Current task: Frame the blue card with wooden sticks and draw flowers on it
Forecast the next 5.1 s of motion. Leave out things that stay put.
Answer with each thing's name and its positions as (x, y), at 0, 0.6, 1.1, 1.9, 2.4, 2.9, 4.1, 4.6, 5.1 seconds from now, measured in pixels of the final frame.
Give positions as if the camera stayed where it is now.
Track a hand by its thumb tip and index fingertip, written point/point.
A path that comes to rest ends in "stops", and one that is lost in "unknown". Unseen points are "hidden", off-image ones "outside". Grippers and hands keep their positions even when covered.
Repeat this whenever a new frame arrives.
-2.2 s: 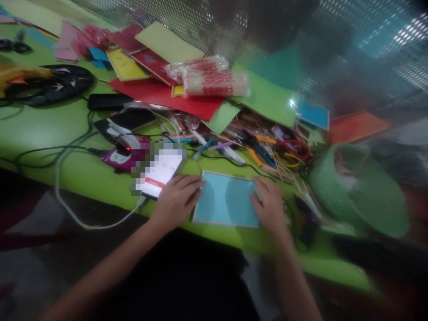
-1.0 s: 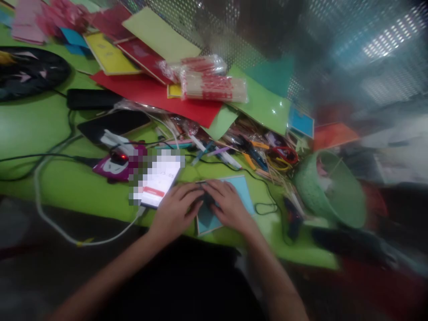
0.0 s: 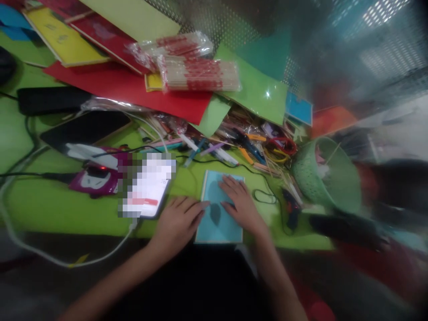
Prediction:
thin wooden stick: hidden hidden hidden hidden hidden (272, 168) (273, 163) (262, 174) (262, 164)
left hand: (202, 210)/(208, 203) (202, 202)/(214, 185) (202, 201)/(212, 182) (202, 197)/(207, 179) (202, 195)/(207, 178) (202, 194)/(206, 178) (203, 195)/(206, 177) (238, 181)/(250, 160) (243, 171)/(241, 175)
right hand: (223, 201)/(218, 183) (242, 206)/(243, 187) (240, 207)/(242, 187) (242, 206)/(244, 187) (240, 206)/(243, 188) (267, 189)/(262, 178) (276, 177)/(272, 173) (270, 191)/(267, 186) (278, 166)/(274, 150)

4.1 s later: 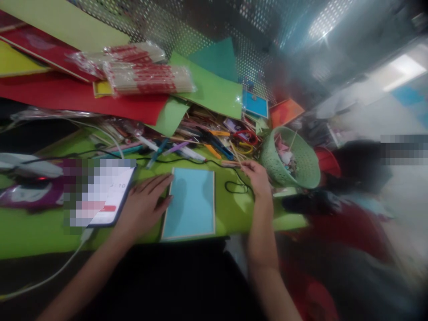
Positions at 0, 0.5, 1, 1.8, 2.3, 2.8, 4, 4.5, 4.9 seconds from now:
thin wooden stick: (236, 154) (220, 163) (217, 153) (215, 156) (215, 156) (216, 155) (209, 161) (213, 155) (213, 152)
left hand: (169, 195)/(173, 177) (194, 172)/(203, 150) (202, 163)/(203, 168) (199, 167)/(198, 172) (199, 167)/(199, 171) (197, 166)/(197, 171) (193, 162)/(195, 167) (198, 167)/(200, 172) (201, 168)/(201, 171)
right hand: (242, 167)/(239, 165) (231, 178)/(229, 175) (229, 152)/(228, 140) (222, 157)/(222, 160) (227, 156)/(226, 157) (236, 154)/(235, 155) (257, 158)/(256, 159) unknown

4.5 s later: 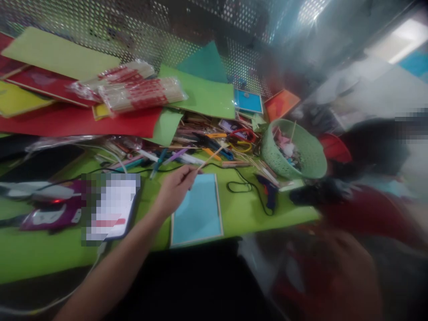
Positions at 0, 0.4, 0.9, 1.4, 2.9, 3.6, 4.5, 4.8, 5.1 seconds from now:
thin wooden stick: (210, 158) (210, 156) (211, 160) (189, 168) (198, 175) (203, 173) (214, 159) (199, 155) (194, 152)
left hand: (197, 172)/(200, 176) (200, 173)/(201, 176) (207, 179)/(207, 180) (170, 165)/(172, 166) (175, 175)/(179, 178) (193, 171)/(198, 168) (209, 166)/(209, 169) (198, 156)/(199, 160) (191, 149)/(192, 154)

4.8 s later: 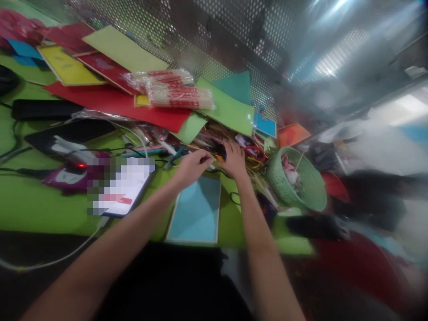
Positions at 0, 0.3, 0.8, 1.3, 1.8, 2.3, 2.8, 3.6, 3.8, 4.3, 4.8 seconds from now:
thin wooden stick: (214, 160) (212, 155) (210, 152) (209, 154) (209, 154) (209, 155) (209, 155) (210, 155) (210, 155) (206, 151) (215, 170)
yellow-handled cutters: (219, 152) (220, 152) (219, 157) (216, 161) (216, 162) (215, 163) (216, 162) (217, 162) (219, 160) (218, 147) (219, 157)
left hand: (213, 160)/(213, 164) (210, 152)/(208, 156) (210, 151)/(209, 154) (208, 155)/(209, 155) (212, 155)/(209, 149) (211, 155)/(208, 149) unknown
right hand: (220, 161)/(224, 142) (223, 159)/(225, 143) (218, 167)/(216, 154) (213, 169)/(213, 156) (212, 168)/(211, 158) (211, 167)/(209, 159) (211, 167)/(210, 159) (211, 168)/(210, 160) (212, 165)/(211, 160) (214, 152)/(221, 138) (217, 172)/(216, 173)

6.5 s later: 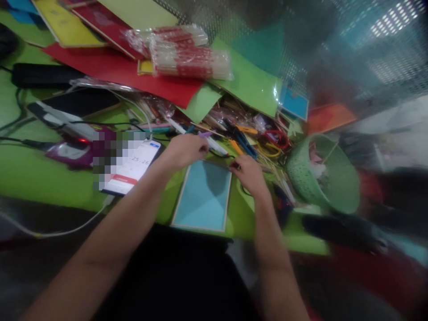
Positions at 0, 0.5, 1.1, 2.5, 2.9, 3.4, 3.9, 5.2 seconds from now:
thin wooden stick: (215, 163) (228, 152) (223, 138) (222, 138) (221, 139) (218, 135) (223, 140) (216, 164)
yellow-handled cutters: (233, 142) (233, 142) (235, 137) (233, 146) (232, 146) (244, 139) (237, 142) (237, 142)
left hand: (202, 152)/(203, 154) (221, 153)/(223, 158) (224, 138)/(223, 143) (222, 141)/(222, 147) (227, 144)/(224, 138) (215, 138)/(221, 139) (213, 149)/(223, 133) (199, 158)/(203, 160)
right hand: (231, 167)/(230, 169) (238, 149)/(235, 149) (235, 145)/(242, 131) (226, 155)/(223, 145) (226, 155)/(221, 145) (242, 140)/(248, 128) (236, 143)/(232, 136) (235, 162)/(232, 164)

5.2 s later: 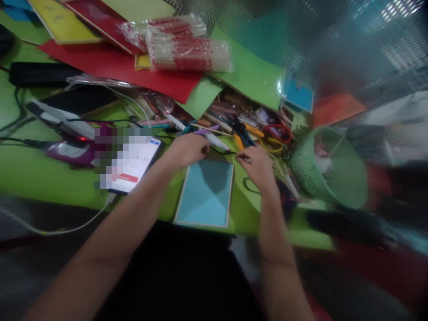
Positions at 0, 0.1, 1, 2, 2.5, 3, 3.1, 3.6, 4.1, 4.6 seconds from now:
thin wooden stick: (218, 160) (217, 161) (216, 161) (216, 162) (217, 158) (226, 134) (219, 140) (208, 193) (211, 198) (210, 199)
dark blue hot glue gun: (287, 198) (287, 198) (287, 198) (287, 198) (287, 198) (287, 198) (287, 198) (287, 199) (295, 202) (275, 160)
left hand: (201, 155)/(204, 156) (201, 155)/(204, 156) (203, 155)/(204, 154) (203, 155)/(205, 155) (202, 151)/(205, 152) (209, 140)/(215, 136) (202, 146)/(206, 144) (193, 193)/(196, 191) stops
right hand: (237, 158)/(234, 160) (238, 160)/(236, 164) (237, 168)/(232, 168) (234, 169)/(233, 170) (237, 167)/(236, 170) (309, 214)/(304, 215) (299, 206)/(298, 204) (282, 204)/(296, 201) (291, 209)/(295, 205) (269, 166)/(269, 163)

